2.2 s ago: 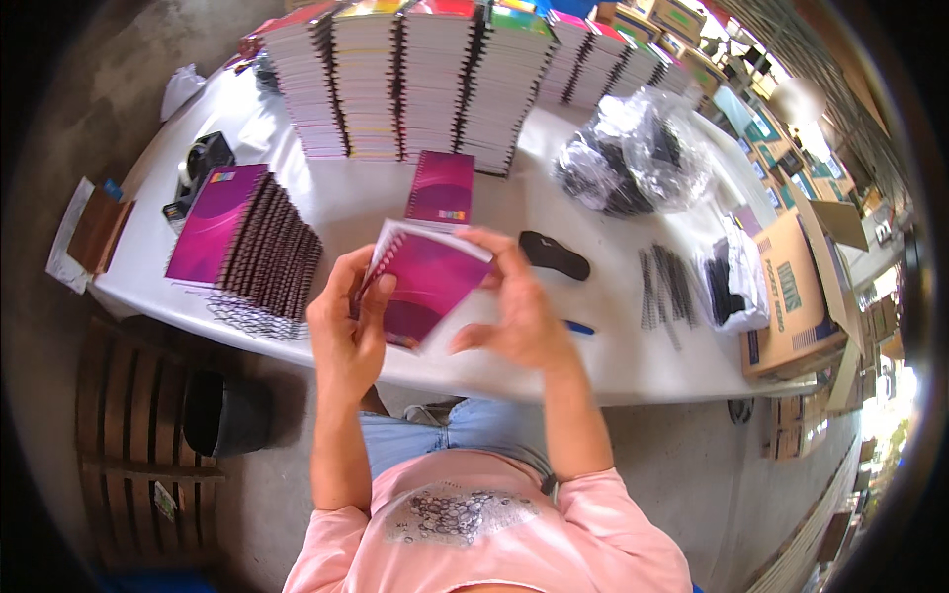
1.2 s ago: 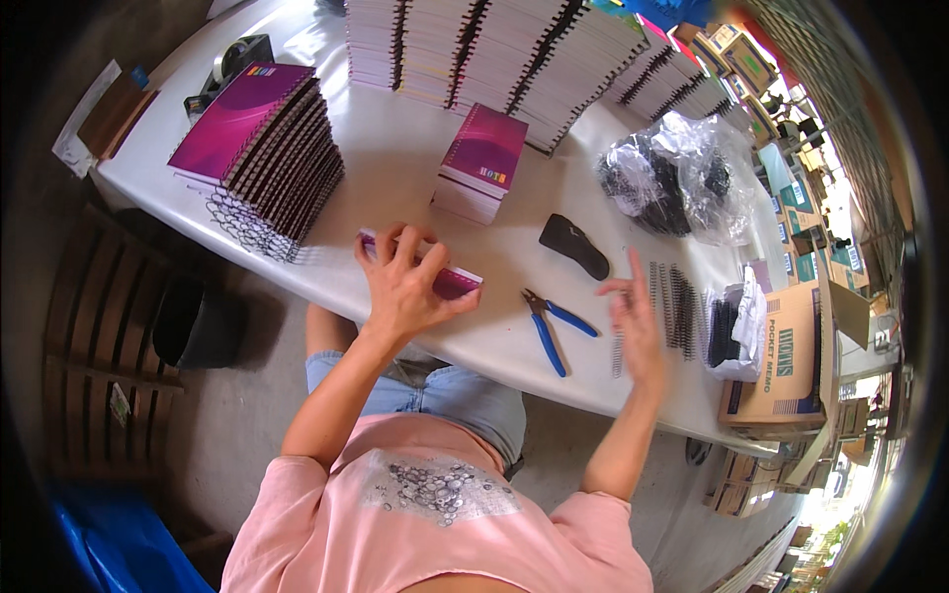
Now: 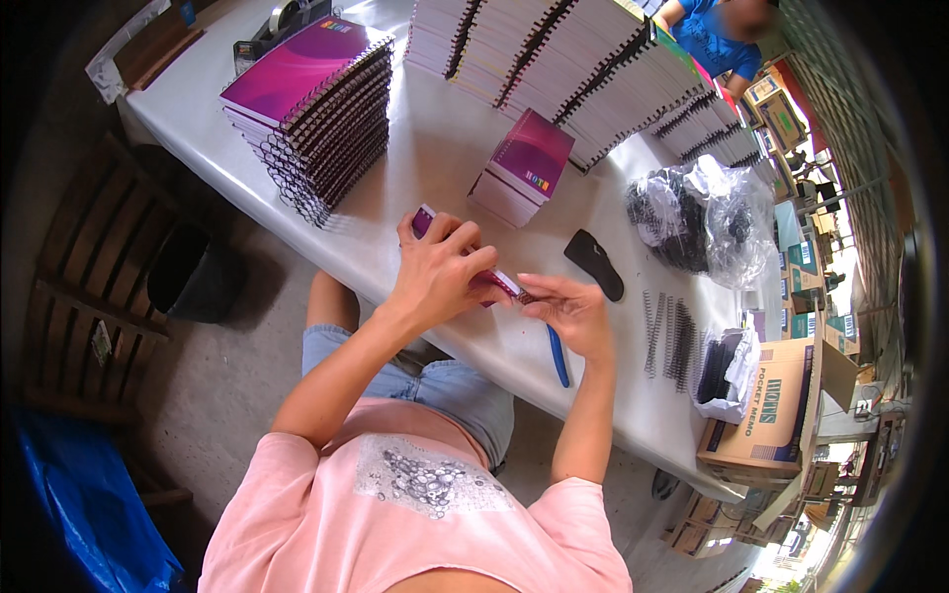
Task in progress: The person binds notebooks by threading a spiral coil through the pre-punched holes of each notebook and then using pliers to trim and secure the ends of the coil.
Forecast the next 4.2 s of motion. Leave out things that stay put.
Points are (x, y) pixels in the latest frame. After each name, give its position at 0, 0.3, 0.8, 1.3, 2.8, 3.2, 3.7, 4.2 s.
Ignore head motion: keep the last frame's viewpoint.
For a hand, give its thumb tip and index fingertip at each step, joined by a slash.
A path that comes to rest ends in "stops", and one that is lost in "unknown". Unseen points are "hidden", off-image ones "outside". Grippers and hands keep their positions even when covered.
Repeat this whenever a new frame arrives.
magenta notebook: (466, 264) (459, 271) (451, 280) (453, 282) (493, 269) (493, 269) (475, 242) (482, 222)
black spiral coil: (531, 299) (538, 308) (540, 333) (544, 343) (500, 267) (501, 258) (486, 235) (494, 227)
flat black rubbing pad: (595, 264) (595, 264) (576, 262) (516, 319) (505, 245) (568, 229) (608, 259) (608, 259)
blue-handled pliers: (556, 348) (556, 348) (556, 348) (556, 348) (556, 348) (556, 348) (551, 323) (477, 316)
left hand: (501, 301)/(482, 267) (499, 303)/(477, 272) (489, 312)/(459, 273) (479, 302)/(451, 275) (499, 291)/(462, 207) (490, 263)/(458, 217) (474, 253)/(430, 181) (454, 258)/(432, 210)
right hand: (525, 314)/(522, 287) (537, 308)/(534, 281) (575, 291)/(575, 264) (525, 321)/(506, 289) (511, 260)/(501, 234) (577, 259)/(576, 227) (535, 347)/(556, 314) (484, 337)/(484, 294)

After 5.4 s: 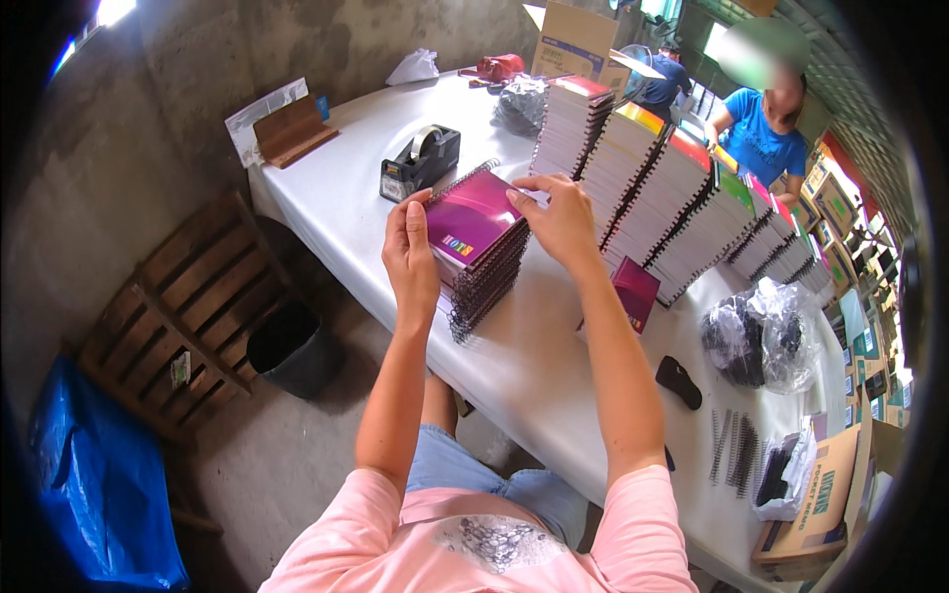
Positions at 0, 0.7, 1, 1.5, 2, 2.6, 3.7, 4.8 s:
magenta notebook: (635, 292) (640, 298) (625, 305) (563, 382) (561, 383) (570, 381) (577, 386) (582, 400)
black spiral coil: hidden hidden hidden (736, 426) (650, 418) (615, 419) (632, 423) (637, 445)
flat black rubbing pad: (679, 381) (679, 381) (679, 381) (679, 381) (679, 381) (679, 381) (679, 381) (647, 404)
left hand: (411, 202)/(426, 191) (487, 340)/(429, 280) (596, 306)/(584, 288) (583, 418)/(576, 386) (589, 409)/(574, 379) (598, 413)/(582, 378) (604, 417)/(590, 377) (597, 424)/(577, 389)
right hand: (513, 187)/(515, 180) (635, 308)/(666, 294) (615, 342)/(684, 300) (730, 436)/(743, 420) (657, 418)/(656, 399) (618, 415)/(605, 407) (622, 414)/(624, 396) (628, 412)/(622, 401)

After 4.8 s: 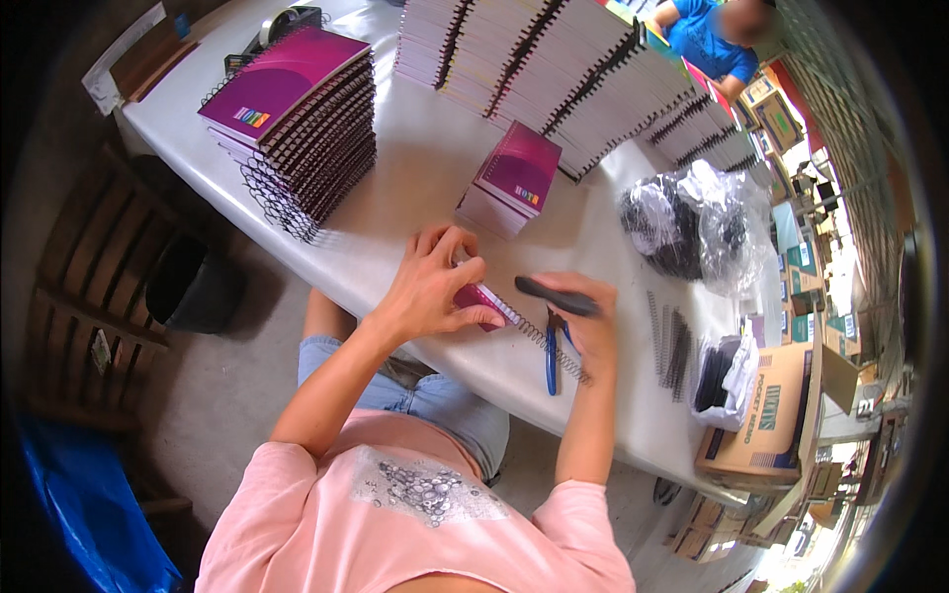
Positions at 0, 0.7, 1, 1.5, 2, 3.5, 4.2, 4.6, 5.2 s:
magenta notebook: (474, 294) (480, 295) (483, 292) (480, 287) (465, 257) outside (287, 76) stops
magenta notebook: (520, 168) (520, 168) (520, 168) (520, 168) (520, 168) (520, 168) (520, 164) (557, 166) (472, 282)
black spiral coil: (549, 347) (517, 321) (504, 304) (491, 276) (486, 251) (463, 11) (319, 87) stops
flat black rubbing pad: (558, 296) (549, 296) (473, 269) (600, 261) (614, 267) stops
blue-handled pliers: (555, 344) (555, 344) (555, 344) (555, 344) (517, 343) hidden (592, 359) stops
left hand: (497, 323)/(466, 280) (489, 311)/(455, 233) (484, 312)/(448, 227) (466, 269)/(444, 229) (464, 270)/(407, 195) (201, 103)/(207, 79) (216, 107)/(221, 84) (372, 245)/(274, 161) (490, 305)/(487, 285)
right hand: (535, 305)/(525, 293) (519, 290)/(512, 264) (514, 274)/(506, 246) (595, 294)/(609, 262) (508, 354)/(541, 309) outside (540, 160)/(579, 153) (538, 191)/(577, 167) (655, 316)/(663, 297)

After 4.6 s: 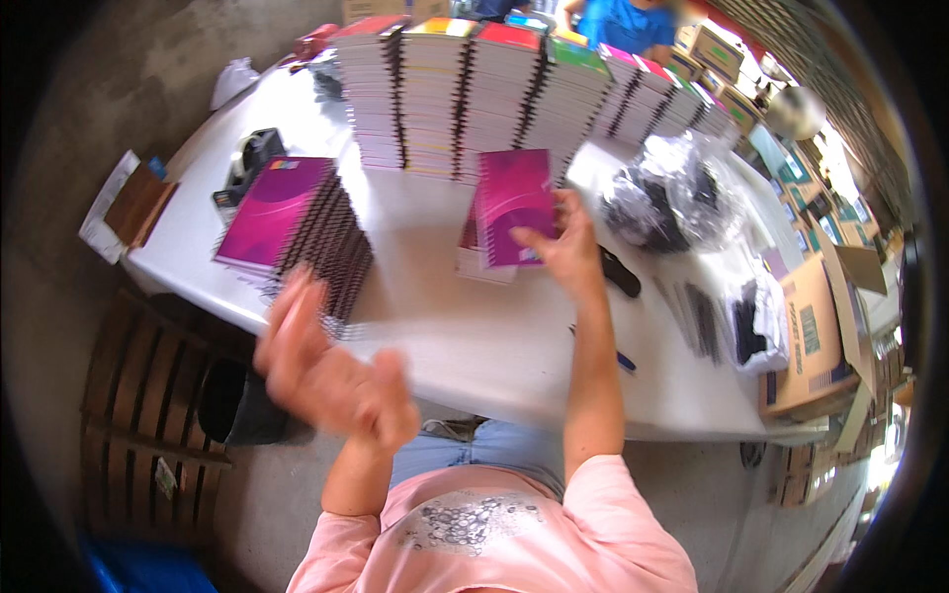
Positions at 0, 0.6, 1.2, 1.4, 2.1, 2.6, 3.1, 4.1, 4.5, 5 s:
magenta notebook: (516, 208) (483, 333) (474, 338) (473, 336) (477, 334) (482, 339) (486, 344) (494, 338) (502, 342) (481, 325)
black spiral coil: hidden (666, 284) (549, 343) (548, 345) (549, 353) (563, 363) (562, 368) (510, 337) (519, 341) (497, 310)
flat black rubbing pad: (618, 273) (618, 273) (618, 273) (618, 273) (618, 273) (602, 264) (582, 342) (494, 319) (471, 326) (608, 295)
blue-handled pliers: (617, 357) (617, 357) (617, 357) (617, 357) (617, 357) (617, 357) (617, 357) (617, 357) (617, 357) (586, 351)
left hand: (376, 334)/(288, 296) (507, 346)/(498, 330) (519, 350)/(491, 333) (517, 350)/(490, 334) (521, 354)/(486, 333) (522, 360)/(483, 336) (516, 361)/(482, 338) (512, 348)/(452, 289) (512, 351)/(454, 290) (468, 315)/(427, 283)
right hand: (510, 234)/(537, 198) (666, 296)/(667, 276) (547, 352)/(539, 335) (548, 355)/(540, 338) (542, 353)/(534, 331) (621, 279)/(616, 258) (560, 349)/(553, 335) (532, 318)/(509, 302) (513, 316)/(485, 296) (605, 360)/(617, 327)

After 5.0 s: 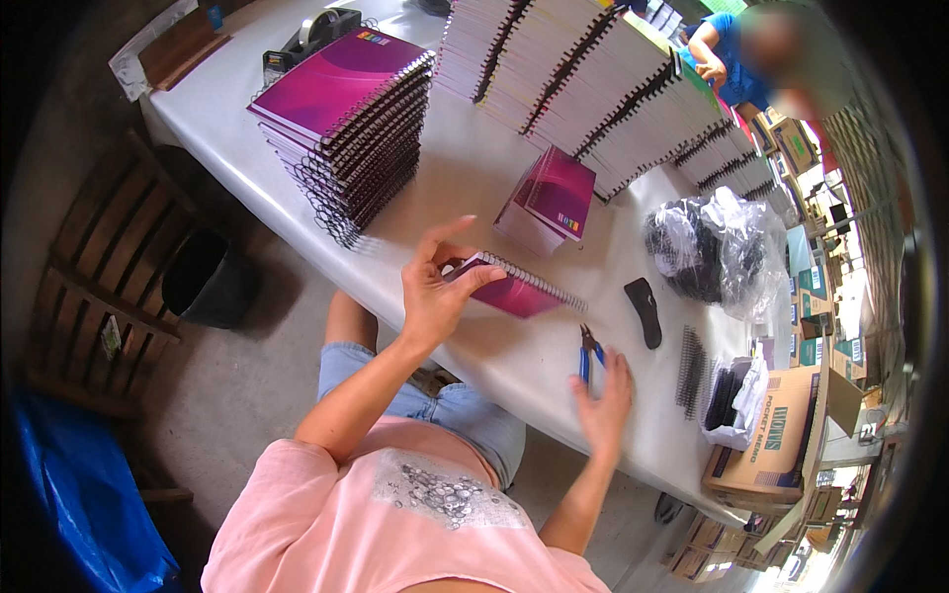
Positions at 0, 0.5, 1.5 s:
magenta notebook: (512, 289) (522, 263) (536, 268)
black spiral coil: (531, 280) (538, 263) (541, 222)
blue-handled pliers: (590, 356) (545, 334) (622, 392)
left hand: (498, 274)/(471, 223) (503, 287)/(478, 236) (442, 271)/(396, 204)
right hand: (598, 371)/(621, 345) (518, 354)/(538, 312) (580, 259)/(610, 217)

